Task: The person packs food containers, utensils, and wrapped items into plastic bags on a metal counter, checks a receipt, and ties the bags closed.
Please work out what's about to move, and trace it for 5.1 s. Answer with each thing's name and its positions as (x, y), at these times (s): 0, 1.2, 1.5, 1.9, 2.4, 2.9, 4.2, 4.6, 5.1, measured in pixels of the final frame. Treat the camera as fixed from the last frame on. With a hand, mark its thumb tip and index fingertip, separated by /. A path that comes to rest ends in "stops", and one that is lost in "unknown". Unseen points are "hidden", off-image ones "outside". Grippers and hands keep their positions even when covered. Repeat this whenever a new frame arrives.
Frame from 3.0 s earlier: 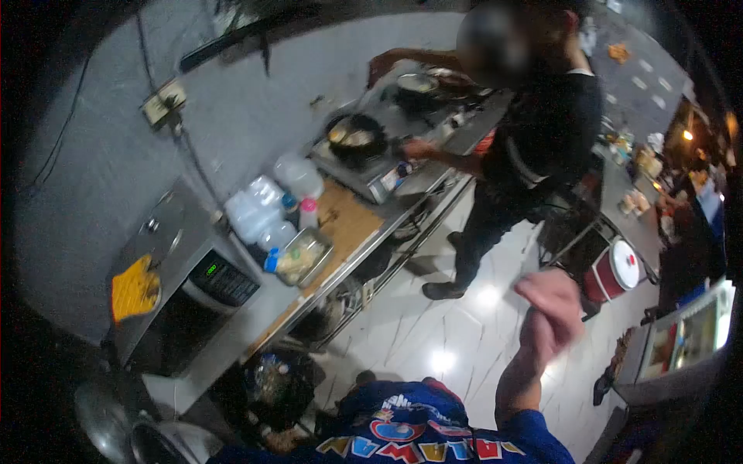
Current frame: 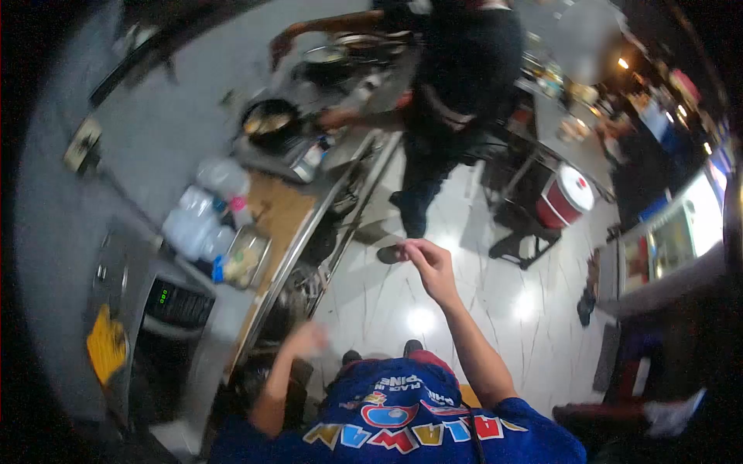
right hand: (410, 250)/(401, 244) (339, 264)/(321, 253) (366, 242)/(349, 233) (458, 310)/(455, 311) (409, 267)/(407, 270) (417, 334)/(422, 339) (432, 370)/(434, 377) (440, 375)/(441, 382) (488, 377)/(482, 380)

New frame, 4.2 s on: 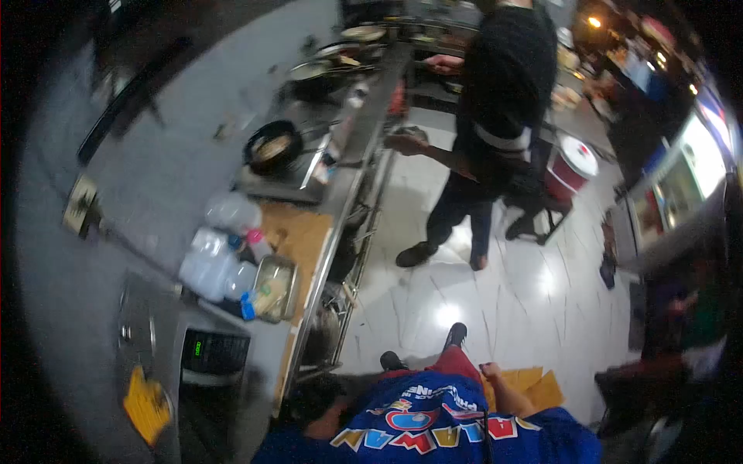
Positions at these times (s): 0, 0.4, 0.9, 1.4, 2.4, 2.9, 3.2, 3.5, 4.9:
left hand: (359, 393)/(360, 397) (391, 351)/(393, 355) (482, 344)/(477, 346) (519, 300)/(512, 300) (560, 231)/(554, 235) (608, 202)/(602, 204) (619, 183)/(616, 186) (612, 141)/(611, 143) (594, 106)/(589, 110)
right hand: (476, 363)/(479, 369) (485, 366)/(487, 373) (531, 358)/(526, 362) (553, 354)/(550, 357) (599, 289)/(597, 290) (630, 228)/(628, 229) (627, 201)/(625, 203) (620, 143)/(620, 145) (604, 111)/(592, 106)

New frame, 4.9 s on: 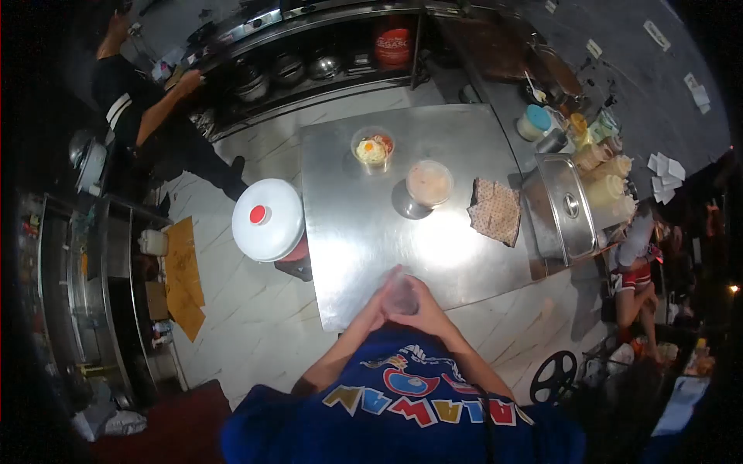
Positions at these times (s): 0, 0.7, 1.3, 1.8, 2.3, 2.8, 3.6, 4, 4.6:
clear plastic cup of food topped with fried egg: (373, 150) (373, 150) (381, 152) (385, 158) (387, 172) (376, 211) (352, 215) (347, 211) (358, 212)
small clear plastic lid: (401, 297) (344, 137) (361, 152) (362, 156) (374, 170) (376, 212) (364, 226) stops
large clear plastic lid: hidden (482, 220) (497, 220) (498, 222) (492, 221) (483, 229) stops
left hand: (389, 277)/(398, 268) (331, 113)/(322, 104) (392, 143)/(365, 124) (400, 156)/(387, 133) (411, 165)/(402, 148) (382, 227)/(381, 191) (333, 205)/(325, 181) (331, 207)/(328, 183) (346, 218)/(353, 204)
right hand: (392, 317)/(406, 275) (475, 233)/(502, 200) (500, 240)/(510, 211) (503, 245)/(511, 218) (489, 228)/(497, 205) (374, 210)/(373, 185) (362, 195)/(359, 176) (347, 204)/(346, 177) (367, 230)/(360, 217)

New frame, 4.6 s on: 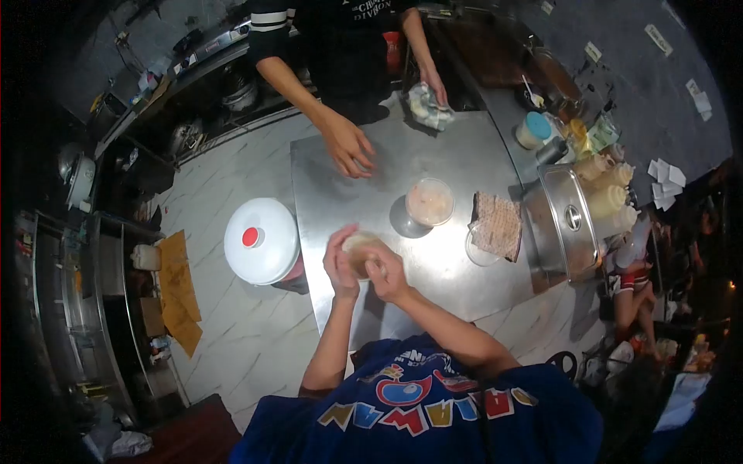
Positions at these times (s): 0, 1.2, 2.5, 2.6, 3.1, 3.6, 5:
clear plastic cup of food topped with fried egg: (362, 255) (378, 130) stops
small clear plastic lid: (362, 248) (366, 144) stops
left hand: (346, 252)/(352, 233) (388, 258)/(373, 239) (388, 258)/(377, 242) (388, 258)/(378, 242) (389, 258)/(379, 243) (387, 257)/(377, 244) (408, 284)/(403, 262)
right hand: (369, 263)/(361, 248) (454, 290)/(451, 302) (456, 285)/(453, 298) (456, 285)/(453, 298) (456, 287)/(453, 295) (581, 213)/(600, 204) (470, 279)/(470, 280)

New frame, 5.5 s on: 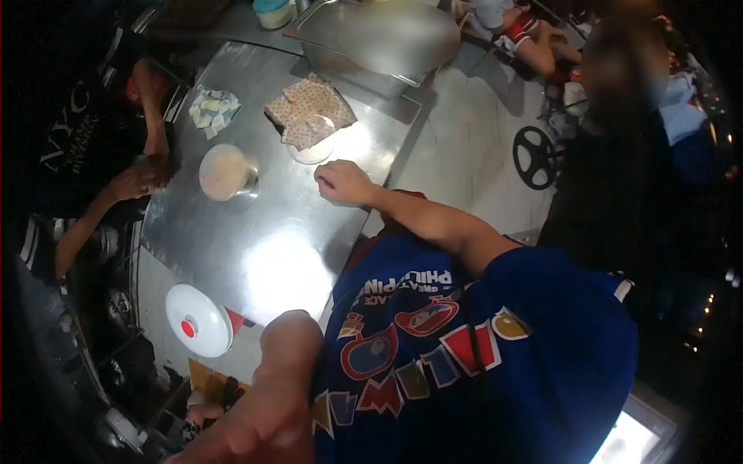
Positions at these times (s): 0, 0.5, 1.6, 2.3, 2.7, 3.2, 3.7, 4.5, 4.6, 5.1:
large clear plastic lid: (311, 139) (311, 139) (314, 139) (324, 140) (328, 144) (320, 145) (314, 132) (311, 83) (303, 102) (320, 67)
right hand: (322, 185)/(323, 180) (332, 163)/(327, 160) (330, 143)/(321, 120) (337, 89)/(336, 103) (333, 140)/(324, 108) (325, 121)/(323, 113) (338, 123)/(334, 117) (334, 63)/(329, 55) (324, 85)/(320, 78) (325, 68)/(322, 63)

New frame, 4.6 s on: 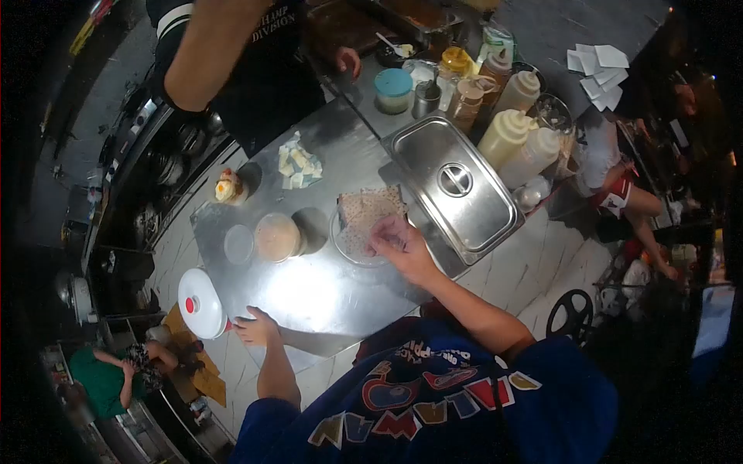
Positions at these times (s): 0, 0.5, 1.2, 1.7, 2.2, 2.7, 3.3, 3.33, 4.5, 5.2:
large clear plastic lid: (361, 233) (380, 215) (355, 237) (374, 264) (362, 243) (354, 218) (354, 252) (357, 264) (333, 243) (337, 255)
right hand: (376, 246)/(378, 233) (381, 236)/(383, 226) (364, 227)/(366, 226) (383, 249)/(385, 249) (376, 238)/(375, 233) (357, 221)/(358, 206) (362, 237)/(364, 232) (364, 241)/(365, 237) (353, 250)/(358, 212) (332, 237)/(331, 224)

